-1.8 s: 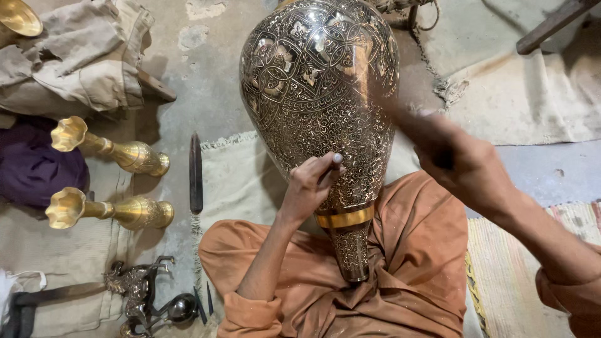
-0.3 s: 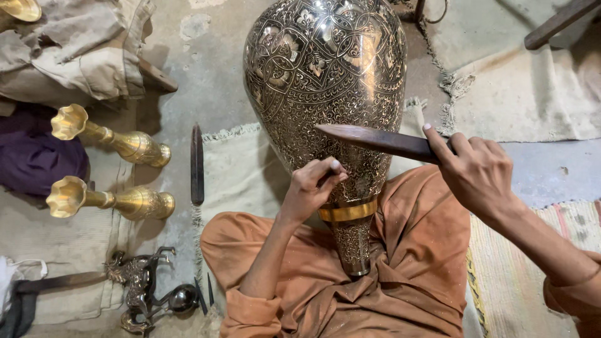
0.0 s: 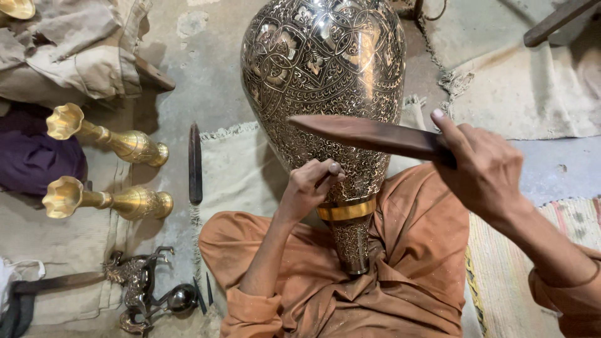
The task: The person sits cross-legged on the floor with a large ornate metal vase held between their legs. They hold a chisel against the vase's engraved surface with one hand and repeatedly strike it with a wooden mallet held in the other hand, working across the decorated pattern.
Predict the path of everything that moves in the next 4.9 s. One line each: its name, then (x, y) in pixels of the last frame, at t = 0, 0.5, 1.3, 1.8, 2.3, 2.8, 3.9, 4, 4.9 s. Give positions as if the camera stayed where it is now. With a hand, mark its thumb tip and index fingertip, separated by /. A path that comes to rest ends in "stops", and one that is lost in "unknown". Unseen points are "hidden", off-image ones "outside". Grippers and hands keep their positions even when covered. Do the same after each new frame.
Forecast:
wooden mallet stick: (376, 137) (355, 152) (416, 139) (404, 154) (404, 147) (407, 156) (379, 154) (391, 148) (380, 148)
left hand: (339, 176)/(336, 171) (337, 176)/(338, 166) (337, 176)/(339, 169) (340, 174)/(334, 161) (343, 172)/(339, 163) (342, 172)/(338, 161) (339, 170)/(341, 164) (343, 171)/(340, 160) (342, 169)/(345, 157)
right hand: (435, 144)/(435, 114) (420, 155)/(408, 128) (431, 166)/(452, 133) (460, 167)/(454, 140) (474, 157)/(456, 135) (446, 155)/(459, 121) (451, 163)/(432, 140) (447, 155)/(441, 137) (448, 157)/(437, 135)

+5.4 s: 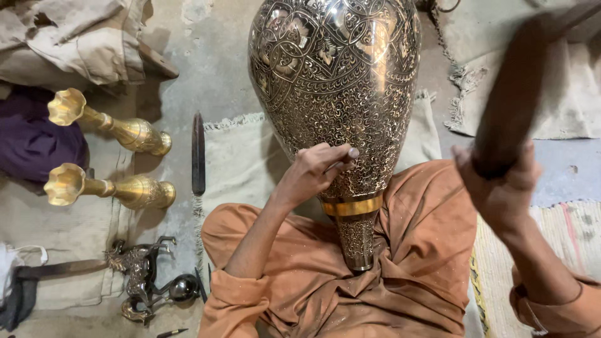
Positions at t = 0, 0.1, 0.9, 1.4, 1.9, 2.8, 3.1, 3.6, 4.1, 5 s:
wooden mallet stick: (512, 99) (386, 151) (392, 133) (332, 126) (350, 143) (376, 142) (394, 130) (405, 114) (365, 138) (430, 117)
small metal chisel: (343, 161) (338, 163) (330, 175) (328, 175) (328, 174) (328, 173) (309, 171) (322, 165) (326, 165) (342, 156)
left hand: (344, 166)/(350, 153) (346, 162)/(353, 158) (346, 163)/(338, 163) (340, 164)/(335, 161) (338, 164)/(336, 156) (343, 162)/(339, 159) (325, 162)/(320, 162) (340, 155)/(336, 150) (344, 159)/(343, 153) (351, 159)/(353, 146)
right hand: (455, 147)/(473, 137) (461, 160)/(446, 142) (466, 124)/(431, 106) (409, 139)/(396, 92) (420, 115)/(383, 104) (455, 123)/(418, 108) (488, 118)/(452, 96) (490, 97)/(454, 77) (449, 127)/(419, 103) (479, 126)/(491, 98)

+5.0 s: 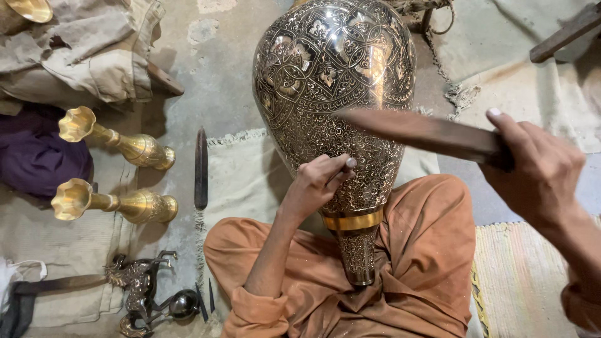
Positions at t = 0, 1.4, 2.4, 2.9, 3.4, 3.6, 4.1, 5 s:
wooden mallet stick: (427, 134) (520, 112) (441, 138) (442, 146) (444, 138) (419, 150) (462, 121) (407, 156)
small metal chisel: (342, 171) (325, 158) (347, 155) (362, 157) (357, 155) (355, 157) (350, 156) (341, 156)
left hand: (351, 174)/(353, 162) (344, 167)/(335, 140) (354, 163)/(355, 140) (357, 166)/(366, 149) (355, 166)/(369, 141) (352, 168)/(365, 146) (353, 166)/(359, 144) (351, 163)/(351, 147)
right hand: (475, 143)/(485, 117) (492, 209)/(528, 165) (469, 185)/(503, 150) (454, 194)/(485, 160) (468, 185)/(498, 152) (461, 186)/(479, 150) (468, 174)/(519, 140) (463, 185)/(472, 152)

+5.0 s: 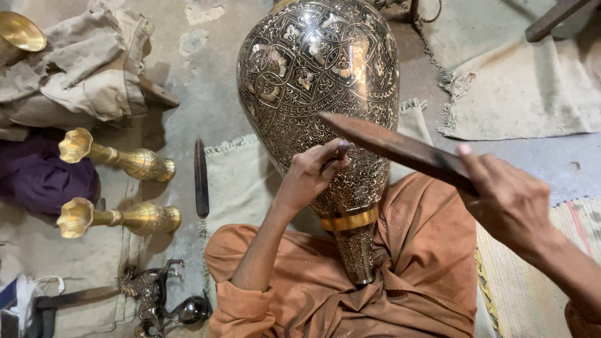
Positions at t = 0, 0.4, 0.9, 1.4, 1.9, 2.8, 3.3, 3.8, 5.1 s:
wooden mallet stick: (402, 150) (411, 145) (417, 146) (399, 134) (415, 87) (401, 128) (410, 93) (427, 99) (381, 140)
right hand: (461, 175)/(466, 141) (462, 178)/(458, 144) (482, 177)/(465, 141) (461, 159)/(464, 116) (454, 145)/(466, 117) (454, 154)/(440, 121) (454, 144)/(466, 115) (452, 144)/(481, 95) (453, 160)/(437, 129)

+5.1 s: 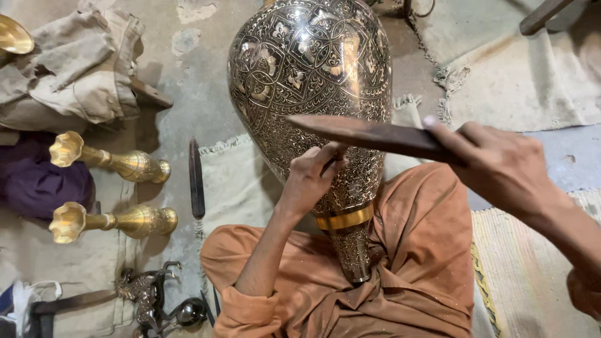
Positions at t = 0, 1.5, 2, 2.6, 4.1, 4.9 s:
wooden mallet stick: (376, 137) (402, 125) (385, 140) (435, 113) (407, 153) (434, 173)
small metal chisel: (333, 159) (340, 154) (340, 155) (348, 152) (329, 151) (219, 243)
left hand: (344, 160)/(342, 145) (341, 162)/(347, 144) (349, 160)/(351, 148) (344, 164)/(353, 143) (340, 151)/(351, 140) (232, 227)/(222, 229)
right hand: (448, 156)/(431, 125) (446, 157)/(484, 110) (449, 165)/(442, 131) (433, 169)/(463, 127) (436, 186)/(451, 152) (418, 210)/(436, 194)

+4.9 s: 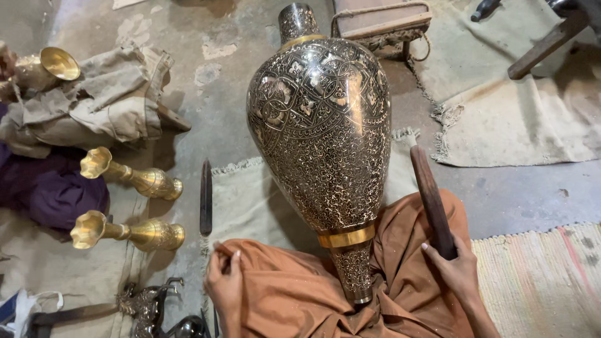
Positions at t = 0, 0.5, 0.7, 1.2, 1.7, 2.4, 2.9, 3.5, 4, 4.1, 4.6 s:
wooden mallet stick: (433, 202) (442, 202) (480, 189) (442, 202) (416, 195) (433, 188) (425, 170) (378, 168) (376, 140) (372, 160) (399, 128)
small metal chisel: (224, 260) (288, 199) (319, 185) (363, 181) (358, 180) (361, 176) (328, 178) (332, 190) (333, 185) stops
left hand: (237, 245)/(227, 247) (304, 201)/(298, 186) (333, 193)/(329, 175) (356, 193)/(369, 169) (354, 189)/(372, 170) (358, 181)/(372, 172) (345, 176)/(339, 161) (343, 178)/(335, 176) (344, 178)/(339, 172) stops
right hand: (418, 237)/(436, 222) (432, 243)/(440, 240) (455, 242)/(464, 236) (444, 242)/(460, 229) (443, 219)/(458, 197) (452, 221)/(465, 192) (471, 199)/(474, 167) (474, 166)/(434, 142) (453, 153)/(449, 114) (457, 158)/(423, 134) (455, 148)/(451, 112)

